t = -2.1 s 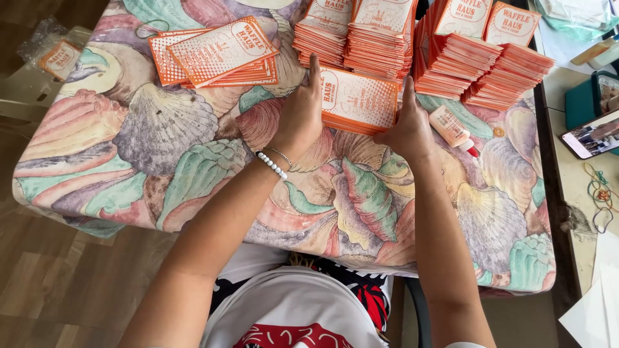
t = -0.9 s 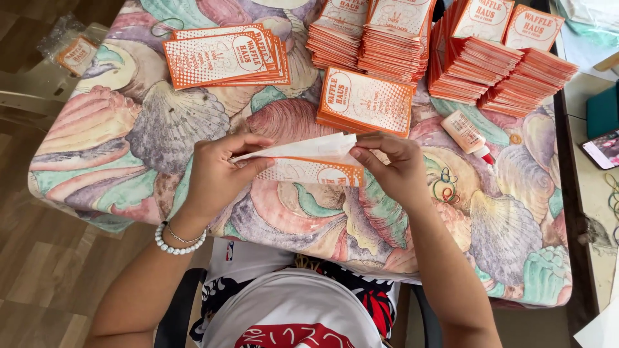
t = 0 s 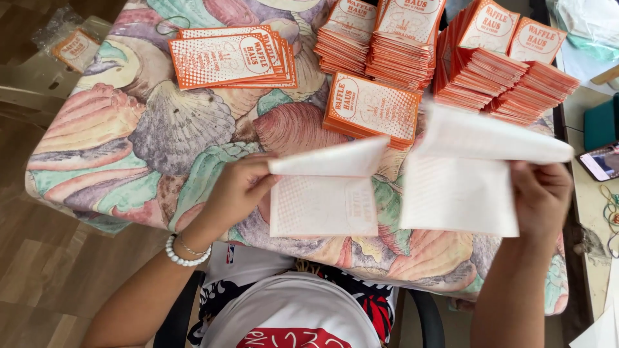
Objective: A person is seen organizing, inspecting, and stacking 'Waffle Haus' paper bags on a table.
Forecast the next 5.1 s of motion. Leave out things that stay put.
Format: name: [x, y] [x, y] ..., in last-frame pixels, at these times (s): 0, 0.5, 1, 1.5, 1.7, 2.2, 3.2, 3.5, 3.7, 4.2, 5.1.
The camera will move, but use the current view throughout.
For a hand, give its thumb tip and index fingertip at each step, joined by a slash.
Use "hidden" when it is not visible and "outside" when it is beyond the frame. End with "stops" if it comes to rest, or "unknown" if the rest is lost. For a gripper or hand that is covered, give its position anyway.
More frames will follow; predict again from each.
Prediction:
orange and white Waffle Haus paper bag: [325, 186] [358, 210] [358, 210] [358, 210] [358, 210] [358, 210] hidden hidden hidden hidden hidden
orange and white Waffle Haus paper bag: [222, 59] [222, 59] [231, 58] [322, 170] [325, 170] [321, 190] [357, 168] [264, 143] [232, 128] [339, 175] [314, 185]
left hand: [279, 181]/[288, 171] [265, 176]/[289, 171] [214, 86]/[217, 80] [272, 168]/[283, 162] [277, 171]/[284, 164] [290, 190]/[285, 173] [304, 169]/[309, 169] [218, 147]/[222, 149] [182, 136]/[187, 146] [286, 166]/[290, 167] [249, 179]/[265, 170]
right hand: [518, 164]/[518, 154] [404, 190]/[380, 191] [384, 167]/[367, 162] [370, 169]/[363, 158] [366, 179]/[363, 164] [358, 194]/[353, 173] [390, 158]/[392, 157] [394, 176]/[395, 165] [388, 190]/[363, 180] [371, 168]/[383, 172] [408, 186]/[369, 184]

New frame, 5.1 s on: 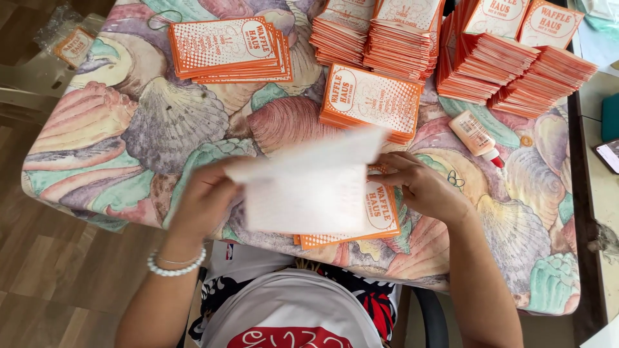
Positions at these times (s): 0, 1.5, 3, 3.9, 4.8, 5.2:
orange and white Waffle Haus paper bag: [306, 184] [345, 217] hidden hidden hidden hidden
orange and white Waffle Haus paper bag: [222, 44] [328, 177] [273, 143] [315, 192] [335, 224] [332, 247]
left hand: [242, 177]/[258, 168] [277, 178]/[280, 172] [221, 133]/[219, 148] [257, 169]/[260, 174] [269, 194]/[308, 200] [202, 83]/[202, 77]
right hand: [408, 183]/[367, 181] [374, 203]/[374, 168] [395, 168]/[388, 146] [379, 176]/[380, 185] [416, 165]/[389, 168] [407, 157]/[391, 160]

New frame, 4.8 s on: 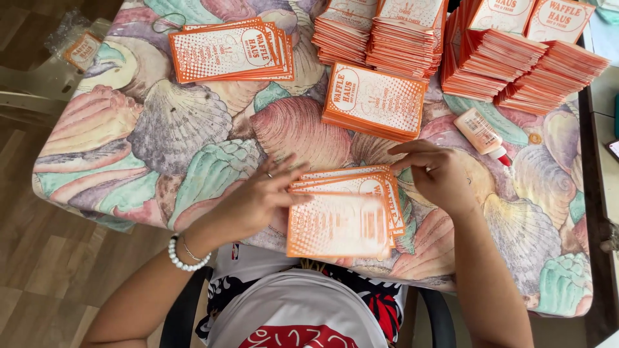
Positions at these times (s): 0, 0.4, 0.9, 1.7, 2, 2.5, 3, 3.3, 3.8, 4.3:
orange and white Waffle Haus paper bag: [339, 224] [336, 247] [336, 247] [336, 247] hidden hidden hidden hidden hidden hidden
orange and white Waffle Haus paper bag: [222, 53] [222, 53] [272, 91] [340, 175] [339, 183] [320, 181] [160, 89] [311, 170] [233, 176] [236, 172]
left hand: [272, 195]/[311, 200] [206, 85]/[206, 80] [238, 124]/[229, 106] [277, 176]/[304, 145] [282, 158]/[286, 163] [275, 167]/[273, 161] [126, 97]/[116, 78] [268, 153]/[258, 158] [202, 149]/[205, 137] [173, 161]/[176, 140]
right hand: [421, 164]/[393, 168] [411, 157]/[394, 160] [356, 177]/[358, 141] [391, 162]/[392, 156] [389, 165]/[392, 174] [374, 169]/[377, 180] [388, 194]/[353, 192] [392, 194]/[388, 142] [390, 175]/[381, 175] [382, 177]/[373, 159]

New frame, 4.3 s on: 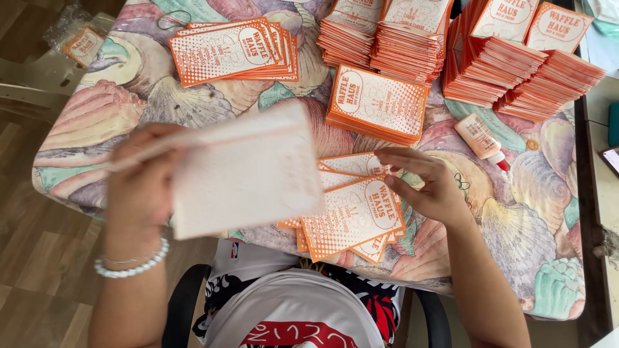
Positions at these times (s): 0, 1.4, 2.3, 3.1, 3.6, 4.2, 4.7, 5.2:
orange and white Waffle Haus paper bag: [242, 169] [353, 209] hidden hidden hidden hidden hidden hidden
orange and white Waffle Haus paper bag: [222, 54] [311, 161] [356, 202] [335, 185] [224, 114] [346, 187] [203, 135] [352, 209]
left hand: [179, 156]/[182, 135] [273, 166]/[297, 163] [305, 183]/[311, 189] [276, 172]/[279, 181] [179, 126]/[183, 134] [286, 171]/[287, 186] [145, 138]/[149, 116] [286, 189]/[322, 189]
right hand: [386, 178]/[378, 160] [377, 189]/[429, 120] [397, 164]/[401, 163] [390, 172]/[397, 172] [413, 179]/[380, 182] [389, 168]/[388, 174] [407, 177]/[371, 182] [424, 178]/[404, 185]

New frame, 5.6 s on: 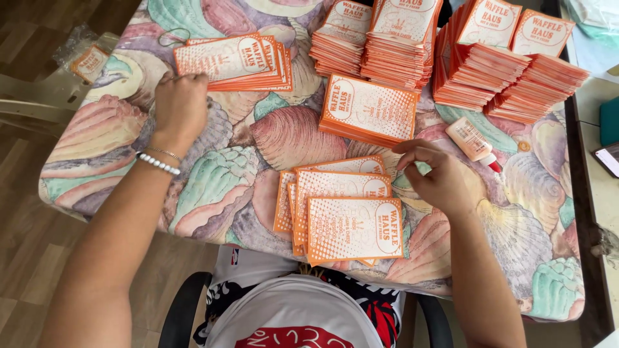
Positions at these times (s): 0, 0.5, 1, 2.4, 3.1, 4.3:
orange and white Waffle Haus paper bag: [223, 60] [305, 156] [333, 181] [332, 175] [209, 130] [347, 203]
left hand: [199, 90]/[205, 91] [254, 159]/[255, 146] [266, 194]/[301, 152] [285, 161]/[283, 175] [160, 130]/[166, 128] [201, 89]/[214, 76]
right hand: [409, 166]/[398, 169] [379, 161]/[395, 121] [395, 170]/[400, 160] [393, 179]/[399, 154] [386, 181]/[375, 180] [409, 177]/[378, 178]

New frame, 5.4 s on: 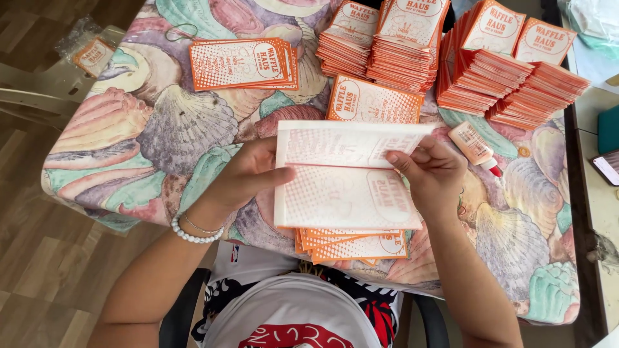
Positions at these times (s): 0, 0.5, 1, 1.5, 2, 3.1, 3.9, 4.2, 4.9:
orange and white Waffle Haus paper bag: [348, 174] [339, 172] [260, 150] [280, 127] [336, 178] [326, 168] [353, 222] hidden hidden
loose pile of Waffle Haus paper bags: [352, 244] [352, 244] [352, 244] [352, 244] [352, 244] [352, 244] [343, 224] [342, 232] [339, 171]
left hand: [298, 173]/[310, 157] [289, 154]/[293, 167] [237, 132]/[242, 140] [231, 125]/[231, 138] [289, 154]/[291, 174] [244, 168]/[252, 142] [320, 216]/[331, 146] [318, 225]/[324, 172] [335, 193]/[309, 111]
right hand: [393, 156]/[403, 140] [388, 160]/[394, 132] [389, 161]/[393, 159] [416, 163]/[410, 138] [396, 161]/[396, 167] [407, 174]/[394, 163] [344, 211]/[335, 162] [342, 214]/[333, 173] [373, 168]/[367, 149]

